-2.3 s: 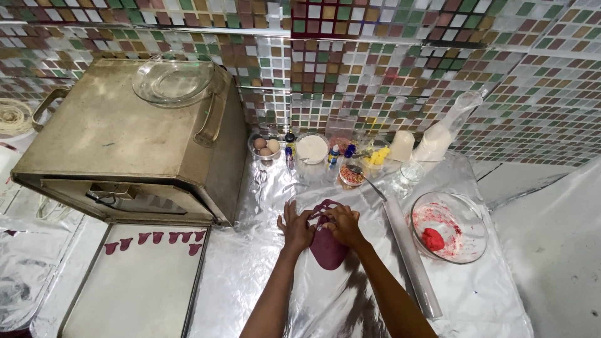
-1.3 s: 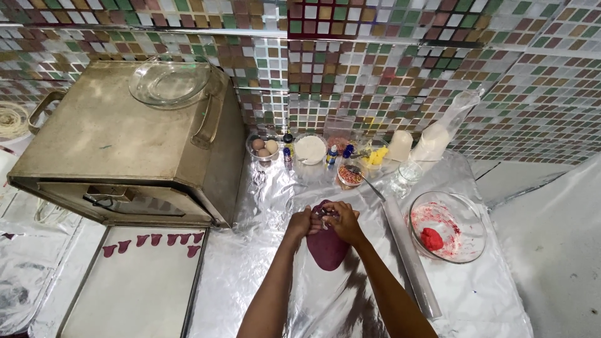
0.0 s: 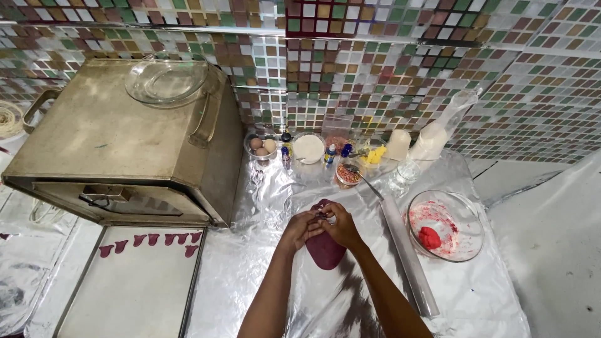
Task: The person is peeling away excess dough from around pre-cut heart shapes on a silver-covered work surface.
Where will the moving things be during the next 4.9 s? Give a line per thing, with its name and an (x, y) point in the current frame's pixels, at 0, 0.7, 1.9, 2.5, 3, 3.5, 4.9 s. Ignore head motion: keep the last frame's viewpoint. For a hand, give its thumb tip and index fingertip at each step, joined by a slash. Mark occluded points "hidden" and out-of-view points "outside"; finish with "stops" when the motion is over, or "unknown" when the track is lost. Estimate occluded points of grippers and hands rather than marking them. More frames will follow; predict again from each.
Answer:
small metal cookie cutter: (324, 217) (328, 213) (338, 217) (338, 217) (339, 218) (339, 219) (334, 222)
small purple dough cutout: (318, 219) (319, 217) (176, 250) stops
left hand: (314, 213)/(320, 212) (319, 215)/(318, 215) (177, 249)/(176, 250) (178, 244)/(177, 248) (178, 244)/(176, 248) (176, 245)/(172, 247) (273, 233)/(275, 229)
right hand: (319, 224)/(321, 212) (326, 216)/(327, 206) (339, 221)/(338, 213) (339, 222)/(339, 214) (340, 223)/(339, 214) (339, 222)/(338, 215) (333, 227)/(333, 218)

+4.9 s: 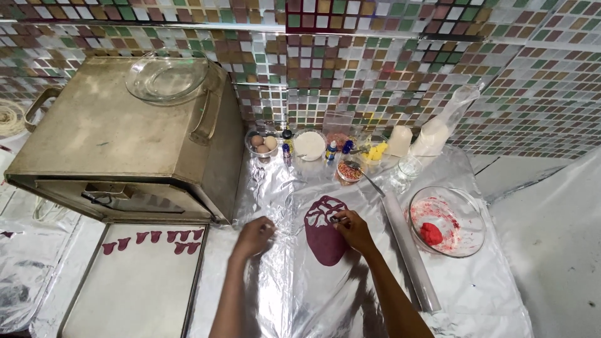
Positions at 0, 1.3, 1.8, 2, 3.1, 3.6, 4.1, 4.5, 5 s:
left hand: (274, 231)/(276, 227) (327, 230)/(327, 226) stops
right hand: (334, 225)/(335, 216) (334, 234)/(332, 215) (337, 233)/(335, 219) (338, 230)/(336, 220) (337, 232)/(342, 228) (336, 233)/(342, 230) (337, 234)/(342, 230) (337, 234)/(342, 229) (336, 232)/(338, 219)

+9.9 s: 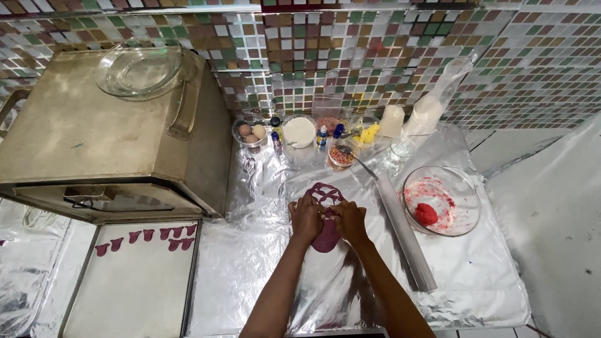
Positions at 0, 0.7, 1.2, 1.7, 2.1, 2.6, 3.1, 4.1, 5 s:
right hand: (330, 217)/(330, 207) (330, 218)/(330, 208) (331, 218)/(330, 207) (330, 219)/(328, 209) (331, 216)/(329, 208) (338, 207)/(339, 200) (342, 210)/(342, 203) (335, 212)/(331, 205) (332, 207)/(327, 204)

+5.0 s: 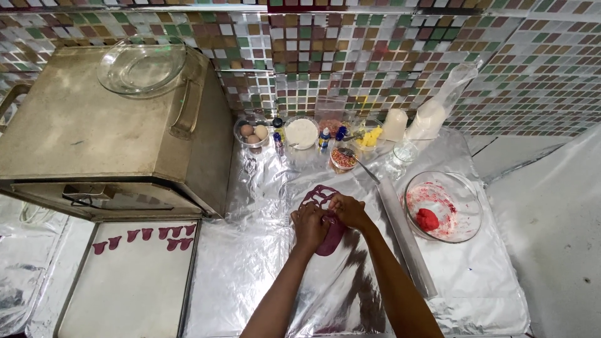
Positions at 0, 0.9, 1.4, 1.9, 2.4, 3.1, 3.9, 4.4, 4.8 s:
small metal cookie cutter: (328, 212) (332, 210) (334, 212) (333, 212) (329, 208) (329, 210) (344, 211) (358, 225) (357, 226)
small purple dough cutout: hidden hidden (333, 213) (332, 212) (326, 209) (326, 210) (309, 210) (258, 227) (170, 247)
left hand: (327, 222)/(326, 217) (330, 221)/(327, 220) (333, 220)/(329, 218) (330, 218)/(329, 215) (327, 206)/(327, 207) (325, 209)/(325, 208) (309, 211)/(309, 210) (257, 230)/(256, 224) (170, 253)/(167, 249)
right hand: (332, 210)/(328, 207) (336, 209)/(332, 205) (337, 216)/(338, 210) (337, 214)/(339, 208) (332, 206)/(327, 203) (330, 213)/(328, 207) (343, 212)/(341, 206) (361, 224)/(359, 219) (361, 227)/(357, 221)

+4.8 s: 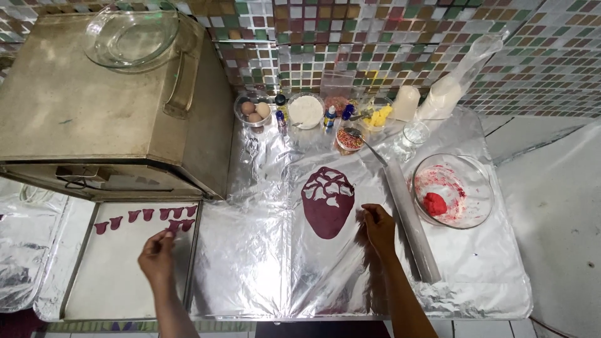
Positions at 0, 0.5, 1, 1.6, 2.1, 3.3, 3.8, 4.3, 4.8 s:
small metal cookie cutter: (362, 211) (361, 213) (361, 212) (362, 208) (349, 191) (346, 204) (343, 206) stops
left hand: (171, 236)/(168, 232) (156, 225)/(155, 225) (159, 225)/(158, 226) (159, 225)/(155, 229) (243, 217)/(245, 222) (338, 217)/(335, 201) (339, 216)/(337, 199) stops
right hand: (366, 212)/(362, 206) (364, 211)/(362, 206) (364, 211)/(362, 206) (366, 209)/(363, 203) (347, 199)/(353, 181) (344, 207)/(352, 196) stops

